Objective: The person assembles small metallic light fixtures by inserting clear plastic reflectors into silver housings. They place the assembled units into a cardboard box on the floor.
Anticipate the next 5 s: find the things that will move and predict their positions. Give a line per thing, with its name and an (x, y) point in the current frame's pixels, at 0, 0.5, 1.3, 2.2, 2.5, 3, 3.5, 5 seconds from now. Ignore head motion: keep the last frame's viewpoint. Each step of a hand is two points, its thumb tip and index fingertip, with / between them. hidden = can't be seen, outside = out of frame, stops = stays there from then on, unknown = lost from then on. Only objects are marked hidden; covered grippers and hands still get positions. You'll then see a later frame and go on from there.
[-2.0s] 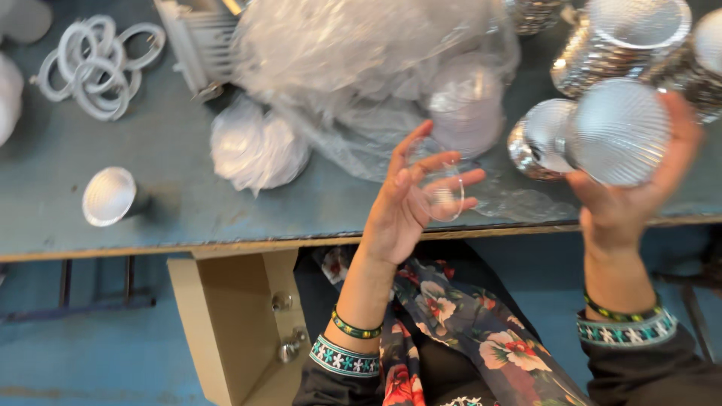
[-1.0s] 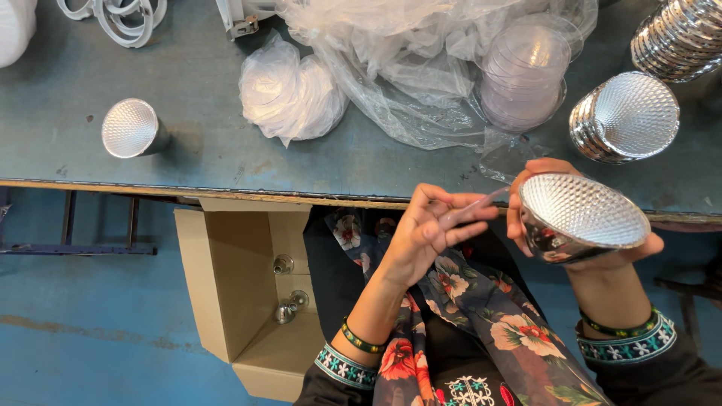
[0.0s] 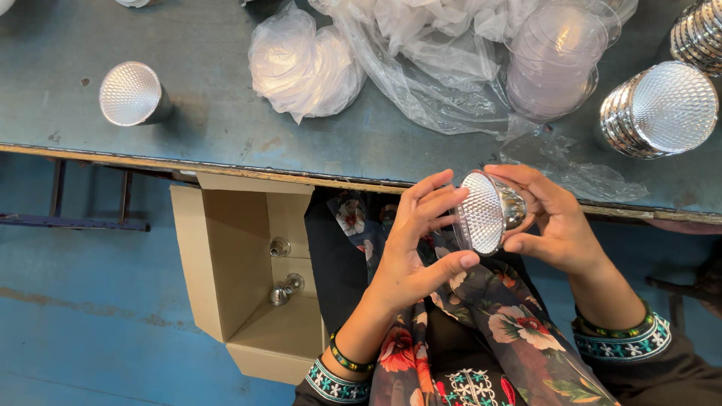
silver reflector cup: (490, 211) (485, 218) (477, 225) (451, 215) (475, 212) (482, 228) (483, 232) (469, 239)
clear plastic disc: (465, 218) (472, 223) (467, 229) (449, 218) (475, 214) (485, 238) (485, 242) (471, 248)
left hand: (477, 263)/(457, 196) (488, 275)/(471, 207) (484, 277)/(471, 207) (473, 250)/(468, 199) (475, 247)/(432, 182) (475, 255)/(461, 197) (479, 258)/(465, 200) (471, 251)/(457, 214)
right hand: (507, 247)/(494, 169) (509, 220)/(482, 182) (493, 220)/(474, 193) (474, 251)/(468, 178) (485, 226)/(475, 168) (486, 245)/(478, 212) (490, 246)/(482, 223) (481, 241)/(478, 224)

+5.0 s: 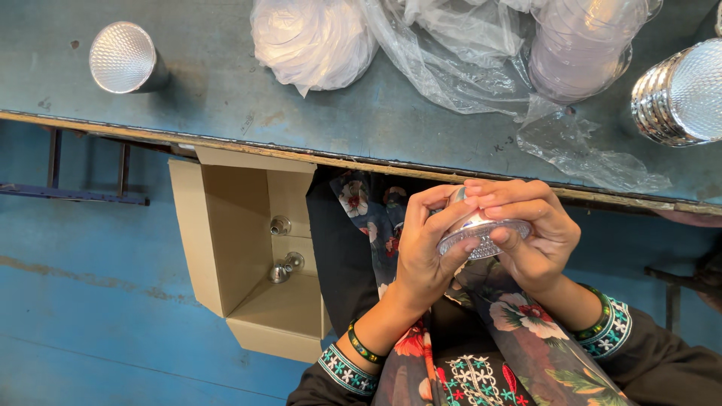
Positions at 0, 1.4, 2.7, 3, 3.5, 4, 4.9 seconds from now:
silver reflector cup: (483, 229) (40, 87) (48, 67) stops
clear plastic disc: (484, 238) (41, 86) (45, 67) stops
silver reflector cup: (695, 91) (695, 91) (695, 91) (695, 91) (689, 85) outside (578, 221)
clear plastic disc: hidden hidden hidden hidden (573, 12) (611, 4) (492, 215)
left hand: (480, 241)/(469, 201) (45, 95)/(62, 114) (580, 50)/outside (591, 47)/outside (582, 45)/outside (610, 67)/outside (487, 246)/(500, 170)
right hand: (494, 231)/(491, 213) (470, 171)/(465, 166) (470, 190)/(465, 185) (604, 201)/(646, 168) (631, 125)/outside outside (692, 214)/(532, 163)

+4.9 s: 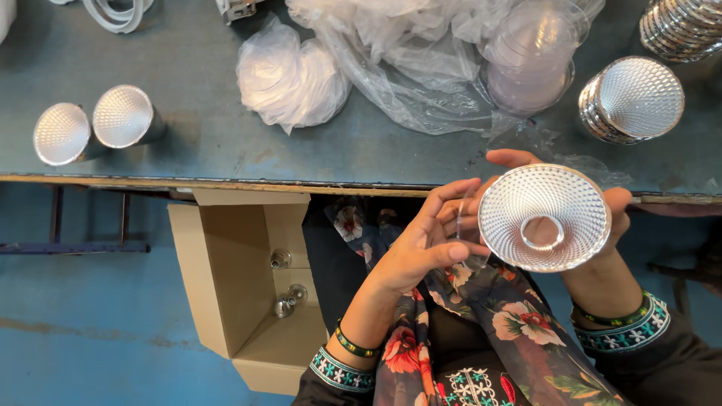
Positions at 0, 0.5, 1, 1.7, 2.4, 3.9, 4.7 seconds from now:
silver reflector cup: (544, 218) (489, 212) (482, 208) (473, 209) (460, 204) (483, 213) (467, 227)
clear plastic disc: (466, 220) (441, 227) (471, 209) (461, 213) (458, 207) (488, 227) (472, 239)
left hand: (462, 247)/(470, 179) (469, 271)/(434, 191) (494, 267)/(469, 188) (485, 266)/(464, 188) (468, 244)/(487, 193) (481, 247)/(457, 198) (474, 239)/(467, 208)
right hand: (635, 201)/(501, 170) (537, 229)/(493, 160) (506, 229)/(488, 165) (493, 230)/(479, 174) (463, 234)/(465, 170) (503, 220)/(499, 201) (479, 231)/(474, 216)

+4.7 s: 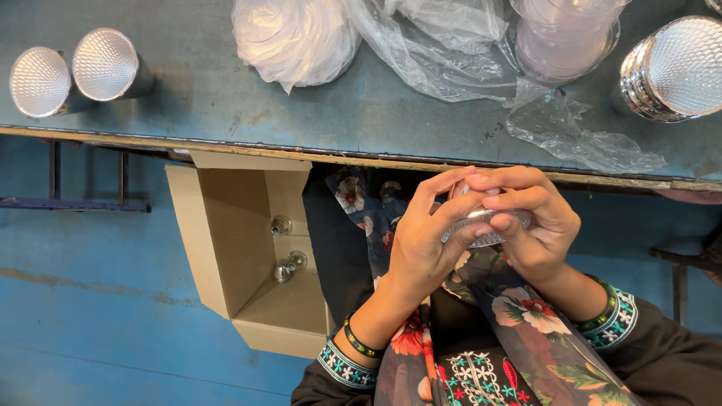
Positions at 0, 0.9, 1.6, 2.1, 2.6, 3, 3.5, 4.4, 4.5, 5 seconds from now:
silver reflector cup: (483, 215) (341, 186) (166, 99) (175, 78) stops
clear plastic disc: (486, 228) (341, 185) (165, 98) (174, 77) stops
silver reflector cup: (687, 67) (687, 67) (687, 67) (687, 67) (687, 67) (687, 67) (687, 67) (687, 92) (691, 91) outside
clear plastic disc: hidden hidden hidden hidden hidden hidden (565, 0) (520, 108) (502, 118) (494, 161)
clear plastic film scrap: (581, 138) (581, 138) (581, 138) (476, 173) (510, 185) (451, 121) (479, 143) stops
left hand: (486, 227)/(483, 192) (338, 182)/(342, 156) (175, 89)/(175, 98) (175, 104)/(135, 96) (499, 228)/(506, 161) (395, 117)/(390, 85) (574, 44)/outside (539, 155)/(530, 38) (517, 167)/(505, 58) (501, 214)/(485, 106)
right hand: (494, 218)/(489, 202) (498, 177)/(481, 155) (473, 169)/(466, 151) (473, 183)/(459, 156) (486, 192)/(474, 157) (581, 168)/(573, 160) (594, 128)/outside (611, 132)/outside (619, 133)/outside outside

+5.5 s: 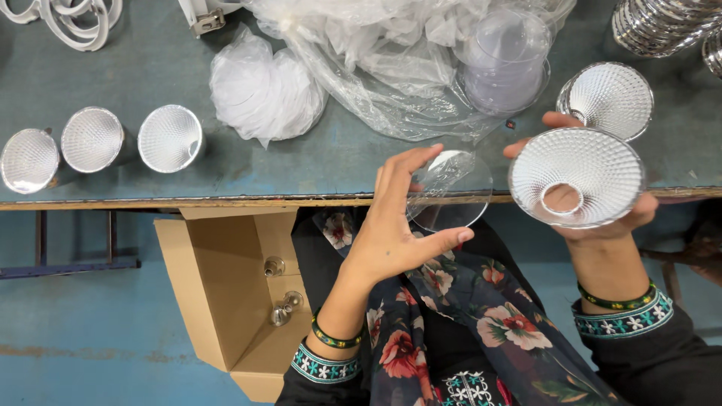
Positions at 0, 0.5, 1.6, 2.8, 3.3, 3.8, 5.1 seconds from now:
silver reflector cup: (576, 178) (480, 208) (458, 207) (442, 219) (423, 214) (433, 228) (426, 221)
clear plastic disc: (449, 191) (417, 202) (435, 224) (439, 226) (432, 219) (450, 231) (442, 227)
left hand: (467, 239)/(434, 147) (399, 216)/(421, 173) (460, 265)/(431, 199) (462, 270)/(430, 201) (447, 248)/(449, 207) (443, 244)/(410, 188) (434, 230)/(418, 198)
right hand: (648, 206)/(546, 126) (514, 236)/(488, 162) (471, 248)/(464, 172) (464, 251)/(446, 186) (436, 246)/(434, 178) (457, 236)/(446, 190) (502, 185)/(486, 193)

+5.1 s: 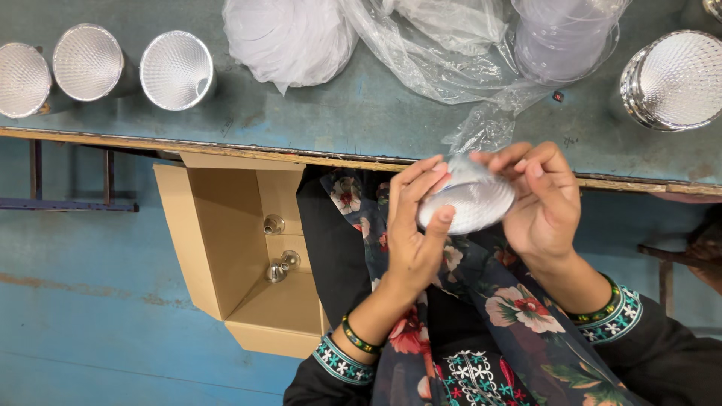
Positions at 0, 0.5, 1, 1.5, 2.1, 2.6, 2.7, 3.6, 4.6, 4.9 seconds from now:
silver reflector cup: (467, 200) (478, 214) (475, 220) (483, 201) (414, 214) outside outside outside outside outside
clear plastic disc: (467, 206) (480, 222) (477, 228) (489, 200) (423, 207) (31, 120) (6, 91) hidden hidden hidden
left hand: (460, 209)/(445, 172) (468, 225)/(447, 190) (468, 235)/(442, 202) (498, 252)/(460, 195) (429, 255)/(370, 182) (17, 132)/outside outside outside (458, 72)/(455, 48) (548, 30)/outside
right hand: (542, 165)/(521, 173) (485, 211)/(483, 189) (482, 217)/(479, 200) (512, 163)/(495, 157) (493, 208)/(447, 164) (461, 155)/(463, 129) (463, 152)/(467, 127) (461, 155)/(462, 135) (648, 101)/(718, 64) (620, 81)/outside

